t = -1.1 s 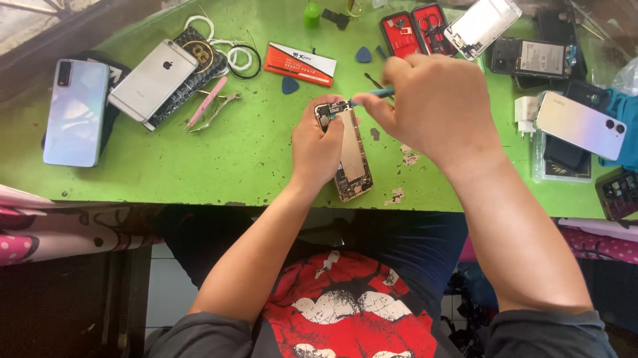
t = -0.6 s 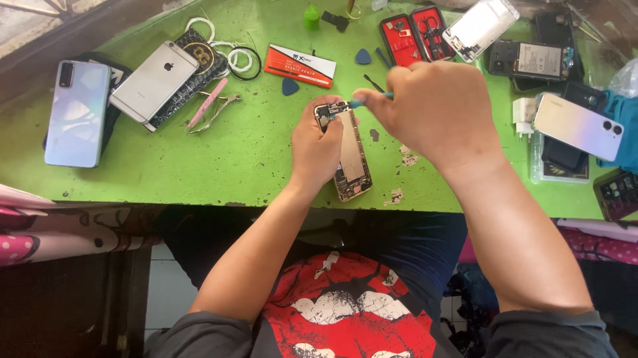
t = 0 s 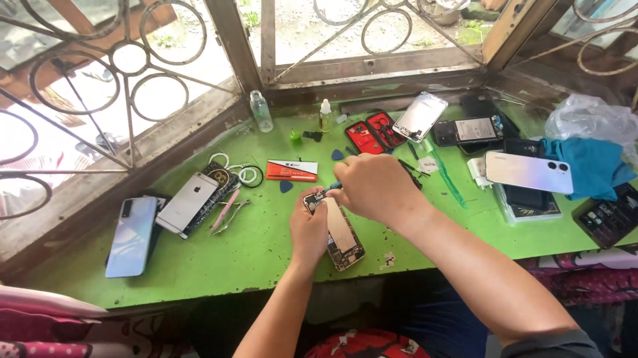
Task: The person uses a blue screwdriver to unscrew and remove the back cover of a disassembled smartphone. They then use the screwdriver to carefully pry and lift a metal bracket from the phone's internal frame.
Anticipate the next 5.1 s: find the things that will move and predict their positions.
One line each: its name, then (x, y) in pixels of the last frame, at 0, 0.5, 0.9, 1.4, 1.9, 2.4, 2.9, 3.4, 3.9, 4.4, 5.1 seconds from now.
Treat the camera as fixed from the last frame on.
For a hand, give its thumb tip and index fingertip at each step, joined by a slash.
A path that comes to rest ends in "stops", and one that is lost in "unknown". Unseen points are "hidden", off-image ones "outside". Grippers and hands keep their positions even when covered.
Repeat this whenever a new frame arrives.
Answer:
opened smartphone chassis: (336, 231) (338, 230) (336, 231) (338, 232) (337, 230) (335, 230) (333, 228) (324, 223) (322, 223) (340, 247) (341, 248)
blue screwdriver: (335, 186) (335, 192) (337, 192) (334, 189) (331, 187) (351, 191) (369, 195) (371, 204) (374, 203) (362, 196) (362, 196)
left hand: (323, 207)/(323, 192) (328, 209)/(327, 194) (325, 212)/(323, 197) (327, 208)/(326, 193) (326, 207)/(323, 191) (325, 209)/(321, 194) (332, 204)/(334, 190) (314, 196)/(315, 188) (328, 203)/(328, 190) (340, 226)/(341, 200) (340, 231)/(341, 203)
right hand: (336, 197)/(348, 182) (340, 198)/(357, 192) (336, 199)/(356, 189) (333, 197)/(349, 185) (337, 195)/(351, 181) (335, 192)/(354, 188) (380, 203)/(374, 196) (377, 211)/(379, 206) (378, 209)/(382, 203) (364, 225)/(345, 215) (355, 223)/(346, 217)

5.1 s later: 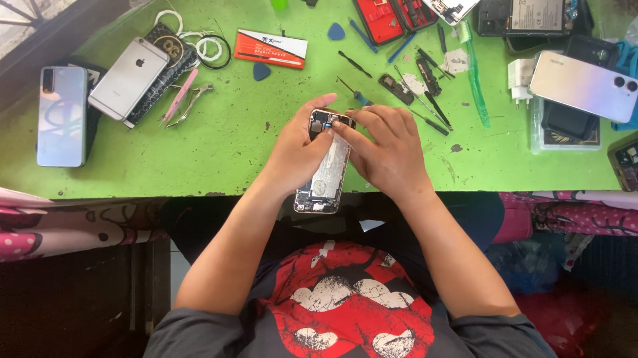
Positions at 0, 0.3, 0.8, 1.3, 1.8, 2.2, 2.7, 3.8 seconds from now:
opened smartphone chassis: (325, 162) (307, 146) (301, 136) (307, 125) (311, 128) stops
blue screwdriver: (362, 99) (362, 99) (375, 107) (452, 106) (461, 102) (462, 101) (463, 101) (414, 110)
left hand: (325, 143)/(331, 106) (315, 124)/(316, 83) (317, 125)/(325, 95) (341, 144)/(347, 106) (383, 57)/(380, 25) (385, 59)/(384, 28) (388, 57)/(380, 30) outside/(355, 4)
right hand: (346, 135)/(335, 125) (363, 123)/(360, 111) (377, 115)/(385, 108) (442, 108)/(451, 98) (441, 109)/(518, 88) (441, 108)/(507, 88) (443, 108)/(508, 88) (393, 121)/(426, 84)

